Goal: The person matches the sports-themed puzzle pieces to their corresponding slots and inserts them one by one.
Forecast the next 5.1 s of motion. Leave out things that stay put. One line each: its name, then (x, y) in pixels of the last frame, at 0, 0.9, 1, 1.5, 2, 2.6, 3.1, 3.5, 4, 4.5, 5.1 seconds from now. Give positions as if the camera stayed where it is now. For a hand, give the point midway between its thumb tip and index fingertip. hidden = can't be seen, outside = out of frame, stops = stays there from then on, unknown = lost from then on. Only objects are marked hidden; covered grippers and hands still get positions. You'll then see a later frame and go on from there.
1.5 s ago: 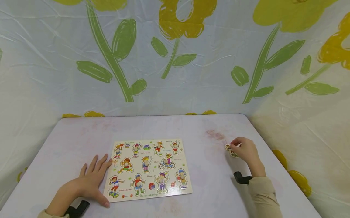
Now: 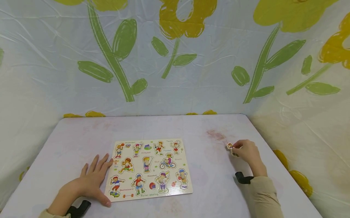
skateboarder puzzle piece: (233, 150) (228, 146) (226, 145) (216, 144) (202, 142) (183, 144) (169, 146) (157, 149) (139, 154) (117, 166) (113, 179)
right hand: (239, 149) (233, 144) (232, 144) (222, 143) (208, 141) (190, 143) (175, 145) (163, 148) (146, 154) (126, 165) (122, 178)

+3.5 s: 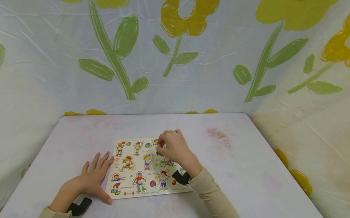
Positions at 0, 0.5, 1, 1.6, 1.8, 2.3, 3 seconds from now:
skateboarder puzzle piece: (158, 148) (140, 153) (118, 164) (114, 177) (115, 181) (115, 184) (116, 185)
right hand: (164, 147) (148, 152) (127, 163) (123, 176) (122, 180) (121, 183) (122, 183)

